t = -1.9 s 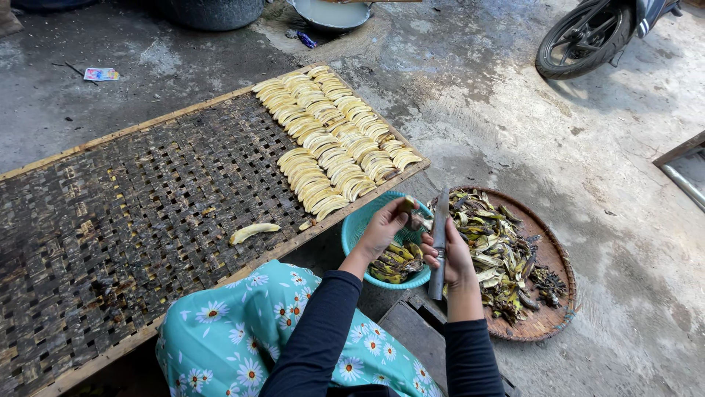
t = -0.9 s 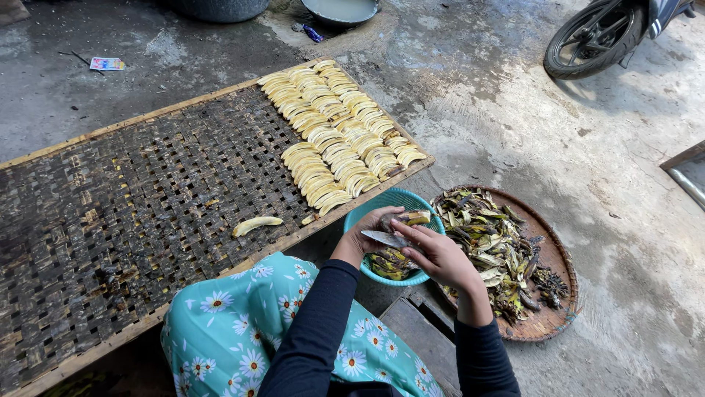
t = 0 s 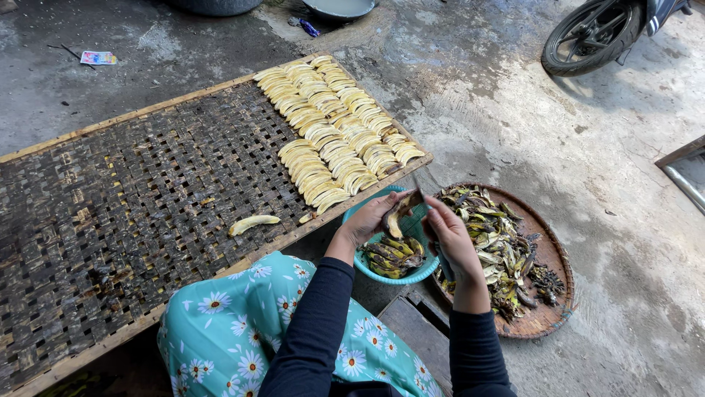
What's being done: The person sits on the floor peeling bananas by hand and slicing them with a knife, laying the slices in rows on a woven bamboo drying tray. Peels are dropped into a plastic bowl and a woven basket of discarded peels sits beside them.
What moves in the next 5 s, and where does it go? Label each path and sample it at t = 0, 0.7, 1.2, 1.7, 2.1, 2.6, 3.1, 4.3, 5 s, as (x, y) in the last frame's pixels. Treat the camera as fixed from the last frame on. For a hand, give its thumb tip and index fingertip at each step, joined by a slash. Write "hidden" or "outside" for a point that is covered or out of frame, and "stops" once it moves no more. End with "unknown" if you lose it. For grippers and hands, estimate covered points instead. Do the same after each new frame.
kitchen knife: (432, 226) (447, 209) (423, 199) (431, 202) (437, 201) (456, 222) (438, 238) hidden (415, 207)
golden yellow banana: (398, 214) (404, 211) (405, 212) (409, 214) (412, 212) (385, 202) (372, 201) (394, 212) (389, 211)
left hand: (393, 191)/(413, 195) (402, 199)/(411, 189) (402, 203)/(412, 189) (406, 204)/(414, 191) (407, 205)/(417, 204) (379, 193)/(382, 183) (364, 187)/(366, 184) (399, 200)/(404, 198) (399, 203)/(400, 201)
right hand: (432, 214)/(421, 200) (429, 211)/(434, 202) (411, 207)/(413, 204) (417, 207)/(414, 204) (419, 206)/(420, 199) (440, 211)/(438, 212) (414, 227)/(437, 210) (521, 208)/(520, 210) (402, 217)/(401, 217)

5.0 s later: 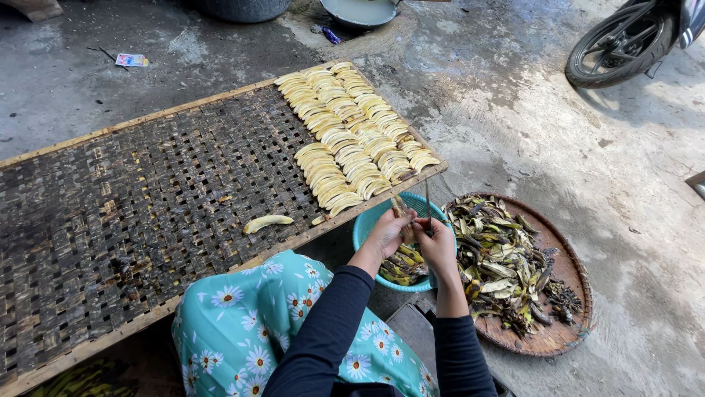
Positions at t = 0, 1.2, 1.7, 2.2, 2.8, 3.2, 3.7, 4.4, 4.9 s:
kitchen knife: (428, 215) (461, 227) (399, 227) (402, 252) (380, 239) (380, 233) (385, 228) (384, 219) (415, 209)
golden yellow banana: (402, 217) (430, 215) (387, 224) (376, 211) (367, 209) (368, 209) (375, 213) (369, 215) (313, 220)
left hand: (412, 210)/(413, 208) (417, 208)/(413, 199) (376, 198)/(389, 207) (360, 188)/(379, 184) (350, 185)/(361, 181) (351, 185)/(362, 183) (367, 189)/(375, 187) (351, 187)/(374, 185) (312, 204)/(306, 212)
right hand: (415, 225)/(414, 224) (443, 218)/(444, 213) (389, 235)/(390, 221) (403, 241)/(397, 217) (387, 250)/(382, 222) (386, 243)/(382, 217) (385, 232)/(384, 206) (381, 223)/(382, 193) (412, 211)/(422, 204)

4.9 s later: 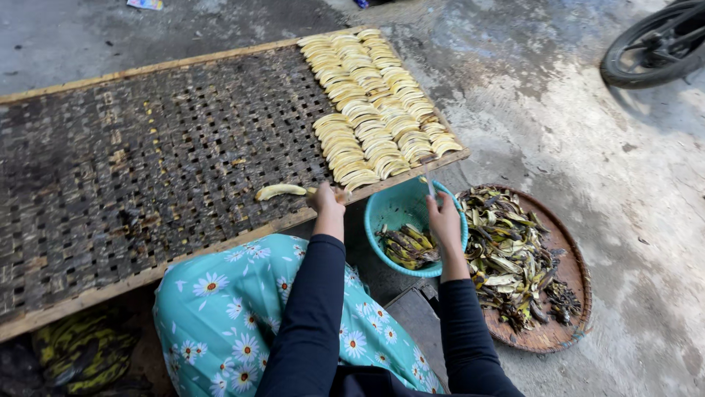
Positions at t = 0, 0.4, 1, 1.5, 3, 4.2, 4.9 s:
kitchen knife: (432, 194) (430, 230) (437, 228) (444, 226) (427, 228) (454, 205) (457, 216)
golden yellow banana: (328, 194) (272, 215) (280, 205) stops
pale, nearly straight banana: hidden hidden hidden hidden (433, 224) (436, 196) (436, 204)
left hand: (327, 176)/(319, 184) (276, 201)/(258, 214) (297, 181)/(293, 179) (313, 180)/(305, 174) (382, 174)/(376, 167) (437, 210)/(434, 187) (430, 203)/(448, 194)
right hand: (429, 196)/(440, 189) (425, 235)/(436, 232) (414, 262)/(405, 255) (436, 236)/(441, 238) (421, 234)/(426, 226) (451, 206)/(463, 182) (470, 202)/(452, 209)

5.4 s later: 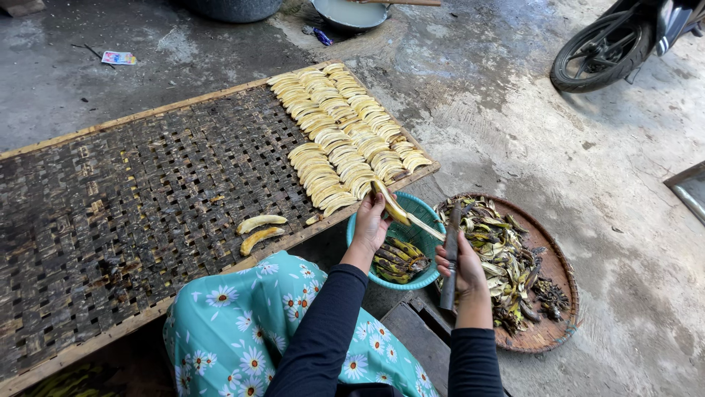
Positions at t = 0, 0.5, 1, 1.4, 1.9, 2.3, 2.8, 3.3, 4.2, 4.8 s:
kitchen knife: (452, 251) (453, 244) (425, 217) (446, 219) (455, 223) (433, 199) (430, 195) (433, 209) (424, 232) (419, 228)
pale, nearly straight banana: (390, 203) (393, 207) (398, 210) (401, 216) (404, 213) (405, 213) (410, 213) (412, 215) (396, 214) (399, 217)
left hand: (380, 192)/(386, 187) (393, 198)/(391, 190) (394, 202)/(398, 193) (416, 229)/(412, 217) (416, 218)/(414, 214) (417, 223)/(411, 208) (410, 227)/(407, 208) (407, 204)/(415, 211) (398, 202)/(397, 197) (396, 201)/(401, 201)
right hand: (463, 232)/(446, 244) (438, 229)/(441, 219) (413, 223)/(410, 225) (441, 218)/(439, 222) (437, 219)/(442, 208) (417, 203)/(415, 202) (421, 199)/(420, 202) (424, 203)/(418, 206) (410, 230)/(410, 228) (410, 232)/(410, 228)

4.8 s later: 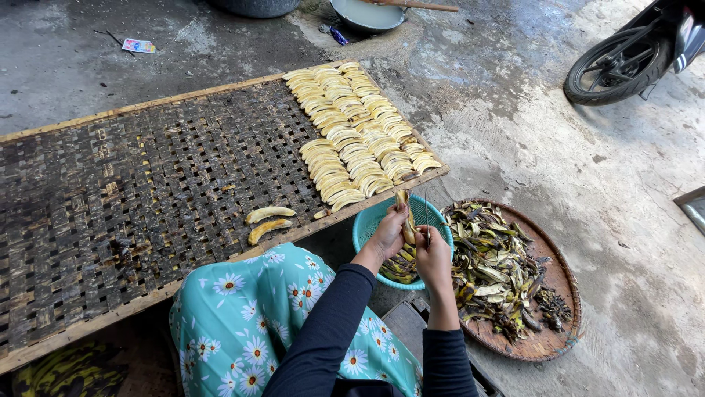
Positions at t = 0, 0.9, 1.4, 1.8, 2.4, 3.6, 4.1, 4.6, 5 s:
kitchen knife: (426, 229) (433, 227) (431, 230) (453, 238) (467, 238) (376, 233) (389, 220) (400, 210) (407, 203)
pale, nearly straight banana: (407, 217) (416, 222) (415, 225) (417, 233) (439, 232) (365, 218) (374, 224) (367, 220) (326, 217)
left hand: (405, 201)/(409, 201) (421, 217)/(421, 215) (412, 208)/(423, 212) (421, 220)/(425, 220) (430, 233)/(435, 226) (359, 189)/(367, 190) (374, 196)/(377, 198) (354, 189)/(375, 188) (315, 197)/(313, 198)
right hand: (417, 233)/(417, 229) (424, 228)/(426, 226) (426, 228)/(426, 226) (444, 235)/(436, 234) (456, 231)/(450, 228) (377, 243)/(374, 218) (383, 233)/(380, 211) (374, 223)/(376, 201) (406, 211)/(420, 199)

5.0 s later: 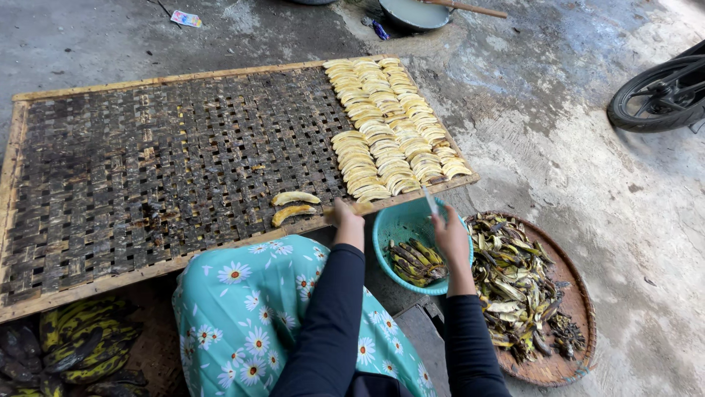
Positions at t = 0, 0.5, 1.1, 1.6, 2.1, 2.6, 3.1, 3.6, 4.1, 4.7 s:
kitchen knife: (433, 207) (438, 258) (418, 255) (418, 255) (449, 264) (446, 300) (462, 241) (461, 227) (482, 254) (502, 254)
pale, nearly straight banana: (352, 210) (280, 178) stops
dark-skinned banana: hidden hidden hidden hidden (443, 232) (419, 223) (440, 219) (450, 230) (442, 213) (429, 215)
left hand: (342, 188)/(339, 190) (300, 199)/(279, 207) (338, 177)/(328, 174) (367, 175)/(362, 173) (453, 225)/(443, 225) (431, 209)/(427, 210) (436, 223)/(443, 208) (449, 235)/(456, 225) (449, 216)/(452, 208) (432, 205)/(437, 209)
right hand: (431, 215)/(447, 206) (440, 268)/(445, 266) (424, 258)/(424, 251) (421, 263)/(421, 251) (434, 247)/(441, 246) (431, 290)/(439, 289) (458, 248)/(476, 229) (461, 234)/(470, 230) (495, 247)/(478, 252) (485, 250)/(501, 237)

